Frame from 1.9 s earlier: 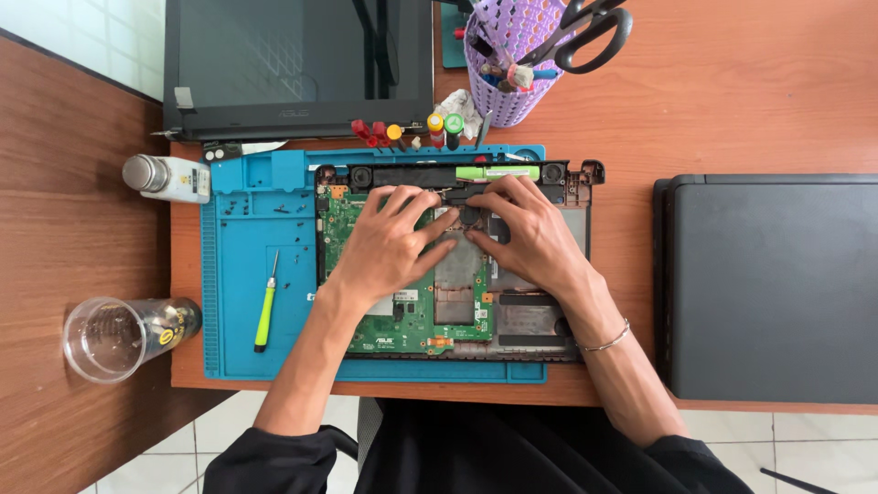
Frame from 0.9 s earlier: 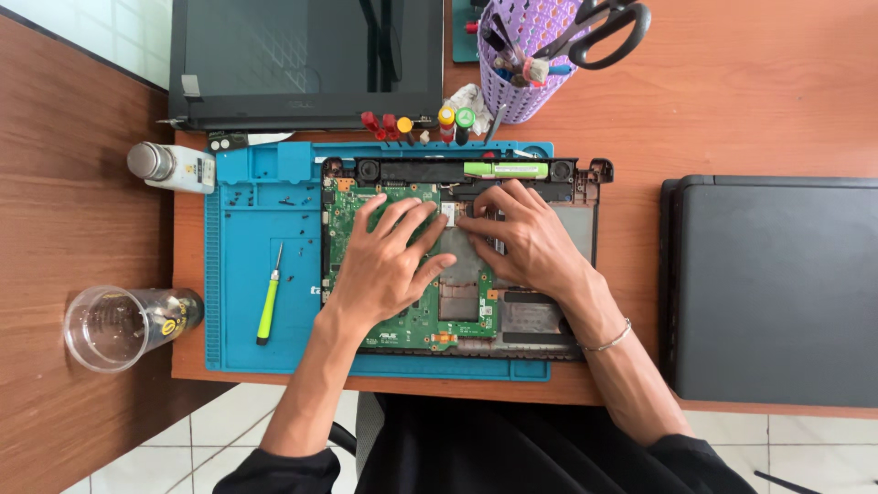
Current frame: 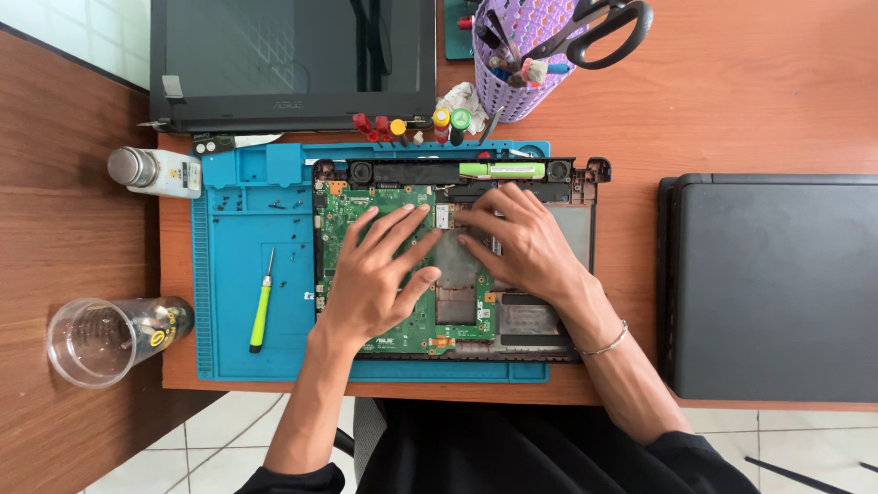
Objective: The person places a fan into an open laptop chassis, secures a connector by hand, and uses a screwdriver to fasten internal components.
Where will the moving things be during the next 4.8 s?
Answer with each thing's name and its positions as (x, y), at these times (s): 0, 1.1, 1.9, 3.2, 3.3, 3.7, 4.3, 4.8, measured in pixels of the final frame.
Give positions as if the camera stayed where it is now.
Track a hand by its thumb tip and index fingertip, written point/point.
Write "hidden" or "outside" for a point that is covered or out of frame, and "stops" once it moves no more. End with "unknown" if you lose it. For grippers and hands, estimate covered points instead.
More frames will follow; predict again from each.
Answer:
left hand: (439, 270)/(437, 235) (426, 259)/(427, 236) (427, 261)/(427, 236) (445, 264)/(439, 222) (445, 264)/(441, 221) (449, 262)/(447, 224) (444, 261)/(442, 226) (413, 264)/(413, 240)

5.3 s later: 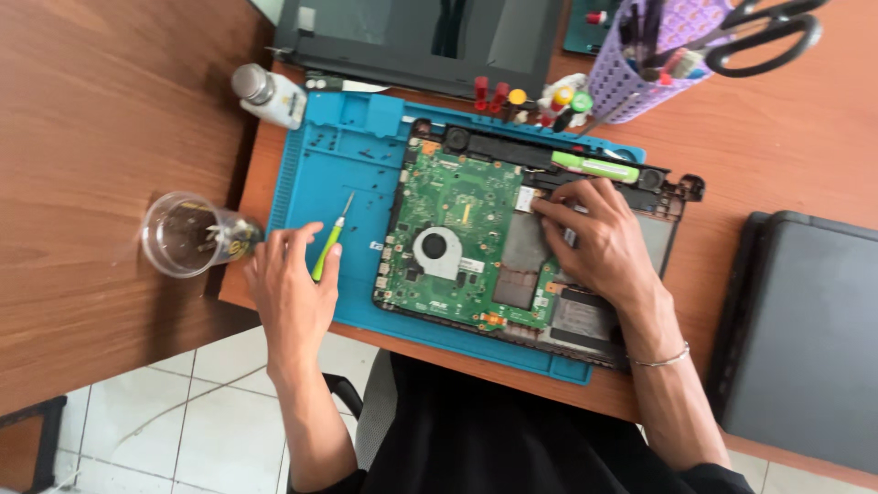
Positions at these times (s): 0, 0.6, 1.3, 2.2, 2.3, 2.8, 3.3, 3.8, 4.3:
lime green precision screwdriver: (332, 240) (324, 241) (329, 233) (475, 228) (476, 228) (481, 225) (495, 203) (509, 201) (515, 200)
left hand: (336, 249)/(319, 228) (316, 254)/(313, 245) (315, 244)/(314, 234) (459, 231)/(462, 222) (458, 231)/(462, 220) (466, 229)/(475, 216) (489, 209)/(490, 196) (499, 204)/(501, 198) (507, 201)/(507, 196)
right hand: (548, 224)/(535, 205) (545, 220)/(538, 203) (543, 223)/(539, 203) (539, 241)/(541, 227) (538, 240)/(541, 228) (539, 240)/(541, 232) (544, 233)/(550, 198) (549, 228)/(546, 204) (555, 228)/(549, 204)

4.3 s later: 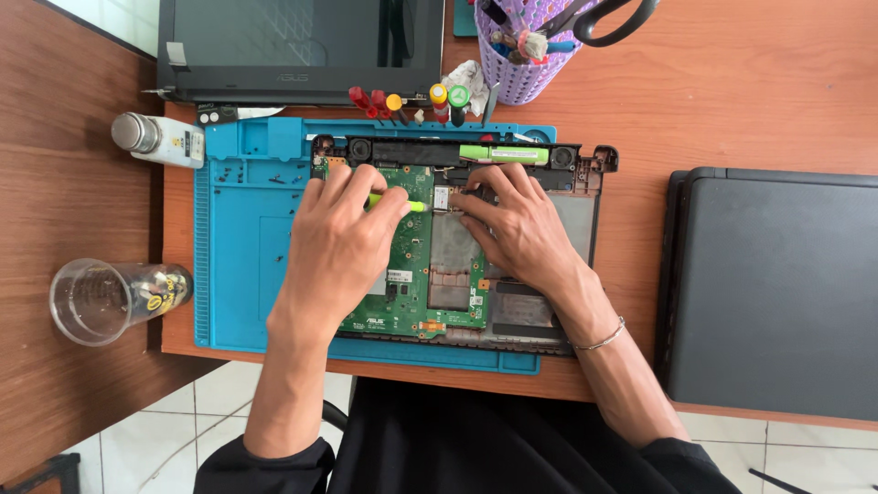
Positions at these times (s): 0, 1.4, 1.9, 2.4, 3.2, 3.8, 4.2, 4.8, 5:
lime green precision screwdriver: (410, 206) (437, 201) (414, 203) (412, 205) (421, 201) hidden hidden hidden hidden
left hand: (401, 209)/(398, 205) (423, 220)/(433, 201) (402, 217)/(415, 194) (399, 215)/(411, 197) (413, 213)/(423, 200) (438, 223)/(448, 203) (431, 216)/(433, 205) (435, 222)/(438, 211) (443, 220)/(452, 201)

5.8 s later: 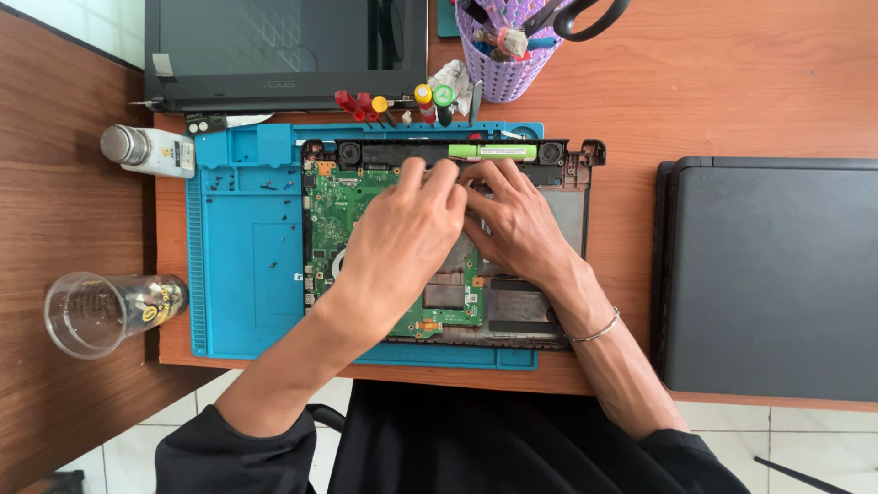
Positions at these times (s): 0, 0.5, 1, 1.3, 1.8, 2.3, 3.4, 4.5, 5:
lime green precision screwdriver: hidden hidden hidden hidden (315, 230) (232, 275) (231, 286) (217, 229) (255, 242)
open laptop chassis with green motherboard: (444, 243) (444, 243) (444, 243) (444, 243) (444, 243) (444, 243) (450, 226) (447, 232) (438, 237)
left hand: (429, 217)/(435, 201) (426, 214)/(430, 204) (412, 214)/(417, 197) (400, 222)/(414, 202) (314, 234)/(299, 228) (223, 281)/(221, 285) (221, 292)/(226, 292) (214, 227)/(213, 224) (238, 242)/(247, 256)
right hand: (463, 222)/(457, 194) (463, 222)/(455, 194) (459, 222)/(453, 189) (459, 221)/(447, 189) (454, 218)/(436, 191) (436, 222)/(422, 198) (388, 190)/(376, 135) (397, 193)/(388, 139) (388, 212)/(380, 167)

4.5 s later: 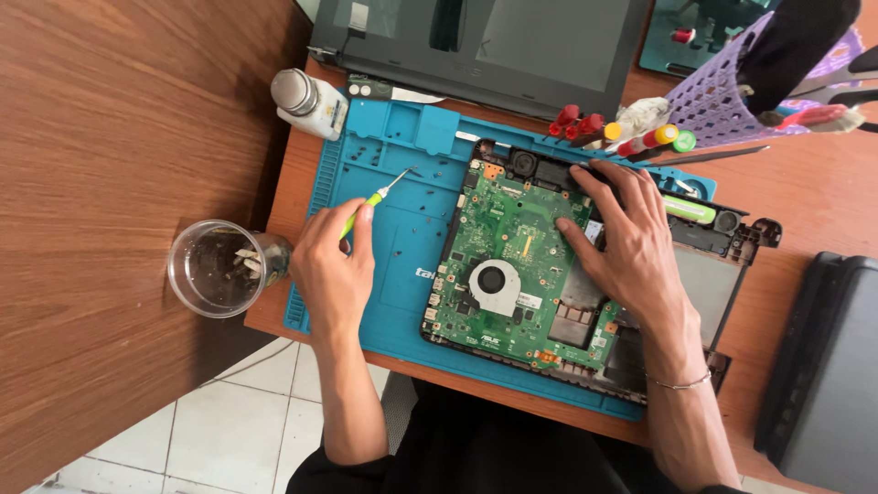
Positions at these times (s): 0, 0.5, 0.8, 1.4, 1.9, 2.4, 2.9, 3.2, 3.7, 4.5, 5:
lime green precision screwdriver: (366, 207) (406, 234) (491, 267) (551, 289) (572, 294) (594, 250) (602, 235) (605, 235) (597, 277) (556, 266) (590, 291)
left hand: (367, 205)/(361, 200) (392, 230)/(391, 245) (478, 259)/(470, 263) (540, 279)/(528, 280) (569, 292)/(562, 286) (602, 254)/(577, 252) (606, 237)/(585, 235) (613, 234)/(590, 233) (592, 278)/(583, 270) (575, 282)/(549, 279) (606, 305)/(591, 297)
right hand: (562, 224)/(580, 169) (562, 246)/(573, 199) (567, 283)/(567, 248) (609, 300)/(606, 283) (619, 303)/(616, 286) (631, 287)/(642, 251) (632, 283)/(633, 256) (631, 284)/(634, 256) (622, 295)/(629, 279) (620, 303)/(622, 286) (615, 317)/(621, 304)

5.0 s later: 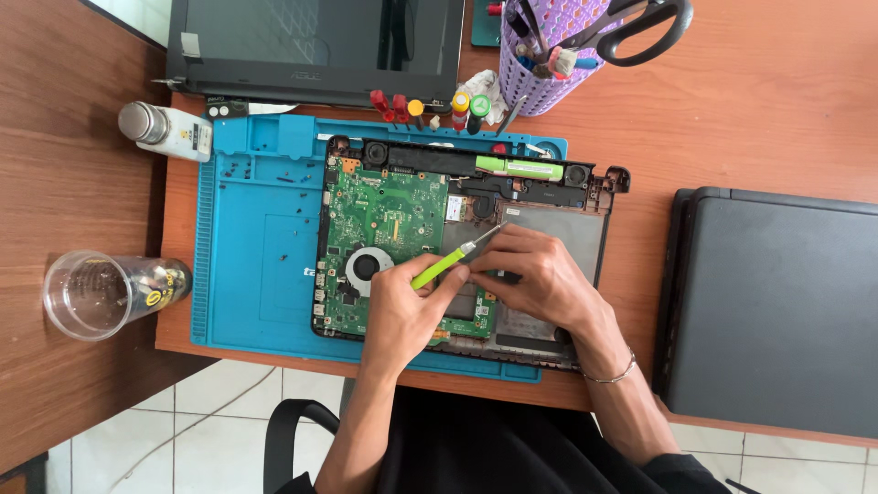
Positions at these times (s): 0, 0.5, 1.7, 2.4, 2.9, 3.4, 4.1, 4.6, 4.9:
lime green precision screwdriver: (450, 259) (448, 258) (266, 242) (302, 244) (422, 227) (443, 221) hidden hidden hidden
left hand: (462, 269)/(457, 265) (459, 267)/(455, 267) (278, 249)/(274, 255) (288, 248)/(291, 249) (424, 232)/(412, 232) (438, 230)/(428, 229) (455, 223)/(452, 217) (455, 221)/(468, 201) (457, 212)/(456, 202)
right hand: (477, 279)/(476, 265) (473, 278)/(472, 263) (488, 241)/(484, 216) (489, 240)/(483, 217) (484, 243)/(467, 211) (487, 243)/(466, 208) (489, 246)/(474, 209) (486, 243)/(482, 200) (487, 244)/(484, 203)

